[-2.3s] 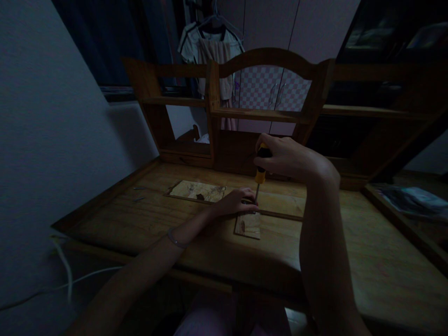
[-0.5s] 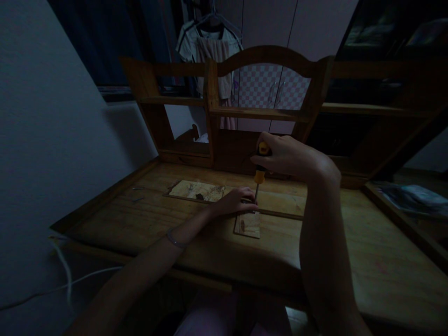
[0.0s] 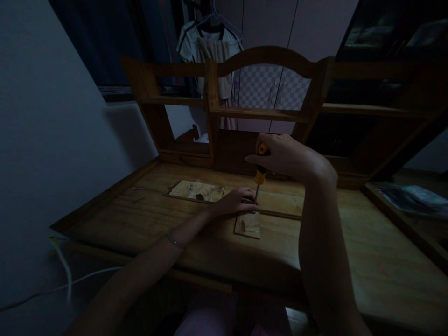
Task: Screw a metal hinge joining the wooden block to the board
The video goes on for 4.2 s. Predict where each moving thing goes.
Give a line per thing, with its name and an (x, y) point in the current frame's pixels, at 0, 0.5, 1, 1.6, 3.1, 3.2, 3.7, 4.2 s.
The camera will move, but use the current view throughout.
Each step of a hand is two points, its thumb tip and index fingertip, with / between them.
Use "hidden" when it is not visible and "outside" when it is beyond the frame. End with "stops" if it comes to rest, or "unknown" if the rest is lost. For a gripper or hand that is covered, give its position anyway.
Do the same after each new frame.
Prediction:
yellow and black screwdriver: (260, 173) (261, 172) (261, 172) (260, 174) (260, 171) (260, 170) (256, 168) (274, 157)
right hand: (251, 159)/(259, 153) (255, 158)/(259, 153) (254, 158)/(257, 153) (253, 157)/(257, 153) (255, 153)/(260, 154) (253, 152)/(260, 153) (253, 147)/(257, 147) (277, 132)/(278, 135)

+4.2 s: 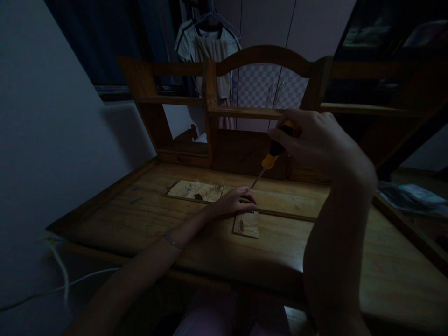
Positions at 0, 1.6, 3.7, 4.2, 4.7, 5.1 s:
yellow and black screwdriver: (272, 156) (278, 147) (278, 231) (268, 231) (267, 221) (276, 215)
metal hinge: hidden (252, 210) (247, 203) stops
left hand: (257, 208)/(256, 205) (172, 191)/(171, 191) (239, 204)/(246, 204) (243, 200)/(245, 201) (244, 193)/(245, 195) (243, 195)/(248, 195)
right hand: (275, 131)/(276, 134) (285, 118)/(288, 117) (267, 222)/(259, 229) (247, 228)/(253, 229) (249, 223)/(258, 226) (260, 217)/(267, 218)

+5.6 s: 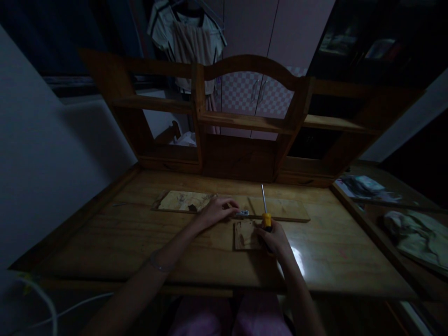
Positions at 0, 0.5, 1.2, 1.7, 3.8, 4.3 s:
left hand: (239, 211)/(238, 210) (234, 217)/(232, 217) (239, 221)/(235, 222) (236, 218)/(233, 217) (238, 216)/(241, 213) (239, 238)/(236, 221)

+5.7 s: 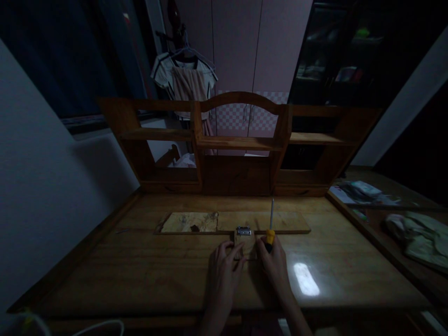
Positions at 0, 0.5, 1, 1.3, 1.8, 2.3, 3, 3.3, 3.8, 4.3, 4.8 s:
yellow and black screwdriver: (270, 237) (269, 238) (295, 221) (292, 214) (263, 219) (259, 220) (257, 227) (255, 226) (247, 220) (248, 215) (252, 219)
right hand: (261, 239)/(263, 239) (262, 239)/(262, 238) (297, 229)/(297, 220) (297, 219)/(304, 208) (259, 220)/(268, 210) (253, 223)/(263, 214) (251, 226)/(257, 212) (251, 224)/(254, 208) (246, 216)/(242, 209) (248, 211)/(241, 196) (252, 214)/(246, 202)

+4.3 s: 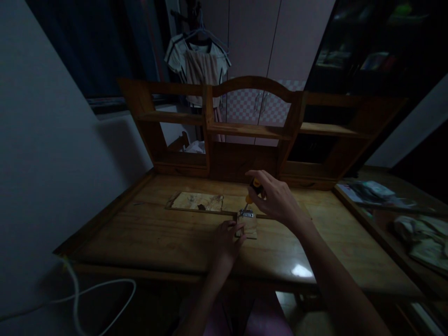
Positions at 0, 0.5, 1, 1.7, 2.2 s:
yellow and black screwdriver: (252, 193) (256, 197) (258, 200) (256, 188) (259, 190)
right hand: (252, 190)/(246, 176) (256, 192)/(251, 182) stops

